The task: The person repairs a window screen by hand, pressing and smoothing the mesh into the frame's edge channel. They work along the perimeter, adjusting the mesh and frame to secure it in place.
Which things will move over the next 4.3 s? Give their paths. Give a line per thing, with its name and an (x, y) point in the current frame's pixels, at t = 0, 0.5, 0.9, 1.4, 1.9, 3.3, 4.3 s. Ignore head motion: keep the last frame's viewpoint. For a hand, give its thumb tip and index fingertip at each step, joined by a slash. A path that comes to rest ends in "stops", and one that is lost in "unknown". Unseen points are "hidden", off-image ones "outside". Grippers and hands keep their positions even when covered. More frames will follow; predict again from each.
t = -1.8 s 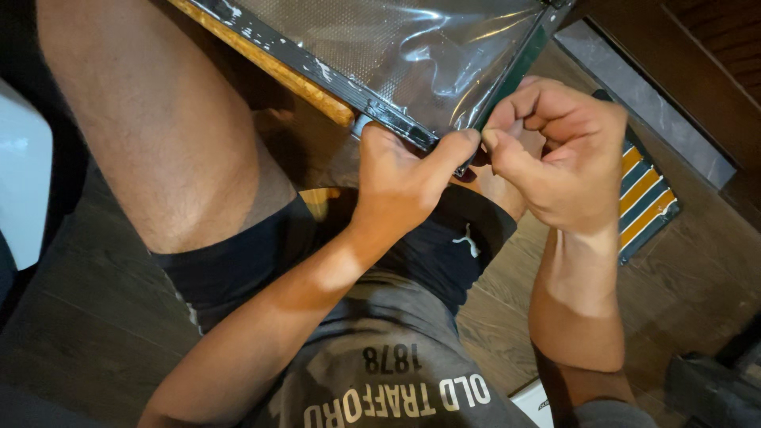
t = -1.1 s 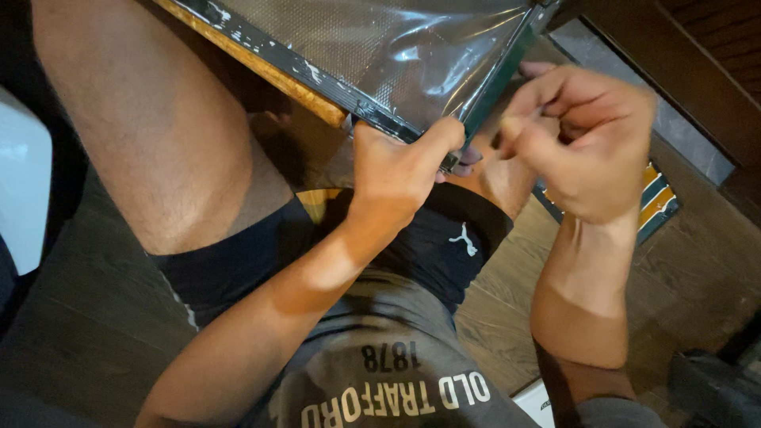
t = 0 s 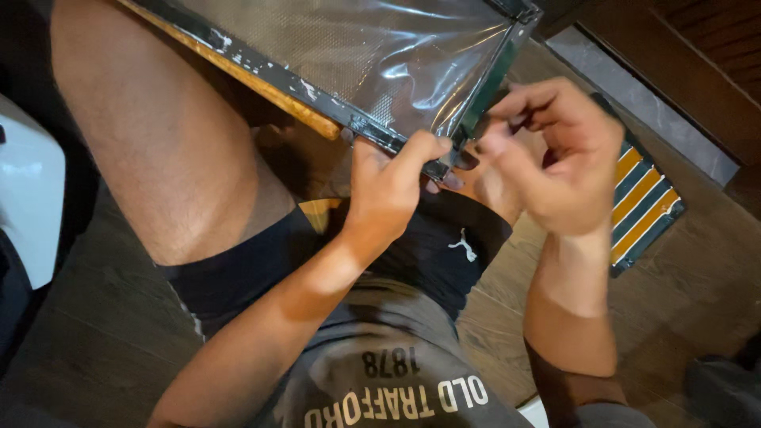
long window screen frame with plastic film: (321, 30) (307, 23) (292, 17) outside outside outside outside
green tape backing strip: (490, 89) (486, 82) (474, 99) (451, 87) outside hidden hidden
left hand: (439, 139)/(451, 140) (434, 147)/(439, 146) (420, 127)/(437, 140) (415, 137)/(424, 134) (396, 127)/(417, 132) outside outside
right hand: (495, 138)/(507, 110) (451, 142)/(471, 132) (484, 137)/(492, 118) (439, 131)/(451, 132) (696, 15)/(677, 29) (512, 122)/(499, 146) outside

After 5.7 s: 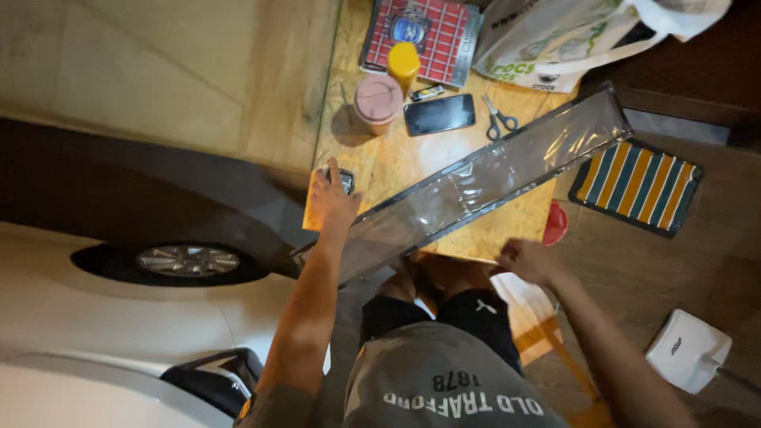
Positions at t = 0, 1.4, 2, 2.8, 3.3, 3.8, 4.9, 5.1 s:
square glass ashtray: (340, 182) (535, 226) (553, 236) (545, 287) (462, 293) (472, 318) outside outside
thin metal stick: hidden hidden hidden hidden (325, 98) (314, 117) stops
left hand: (366, 187)/(328, 139) (514, 295)/(511, 269) (538, 279)/(538, 257) (331, 115)/(321, 113) (319, 92)/(319, 94) (354, 164)/(352, 149) outside outside
right hand: (489, 258)/(500, 254) (565, 194)/(572, 203) (591, 209)/(575, 207) (559, 271)/(537, 260) (473, 268)/(444, 268) (497, 304)/(467, 290) outside outside

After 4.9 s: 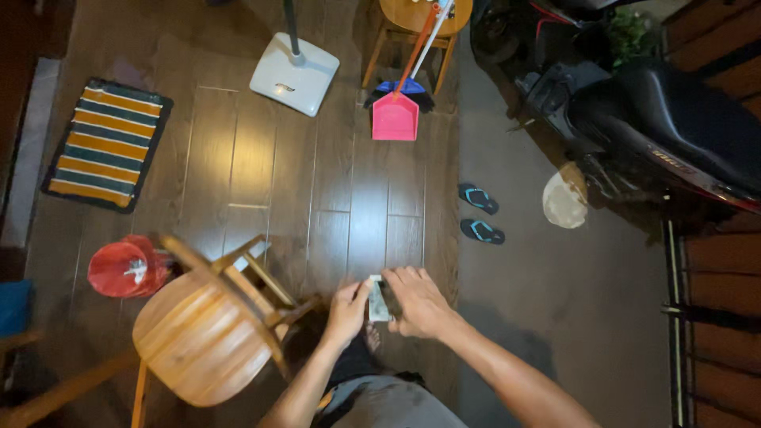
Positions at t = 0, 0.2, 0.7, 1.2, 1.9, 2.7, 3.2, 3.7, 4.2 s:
square glass ashtray: (379, 298) (399, 205) outside (406, 15) hidden hidden hidden hidden hidden
left hand: (371, 277)/(380, 284) (374, 196)/(378, 203) (340, 132)/(338, 143) (393, 215)/(386, 234) (408, 298)/(411, 320) outside outside outside outside
right hand: (389, 329)/(383, 271) (403, 231)/(409, 187) outside (397, 29)/outside (353, 48)/(348, 30) (252, 292)/(262, 277) outside outside outside

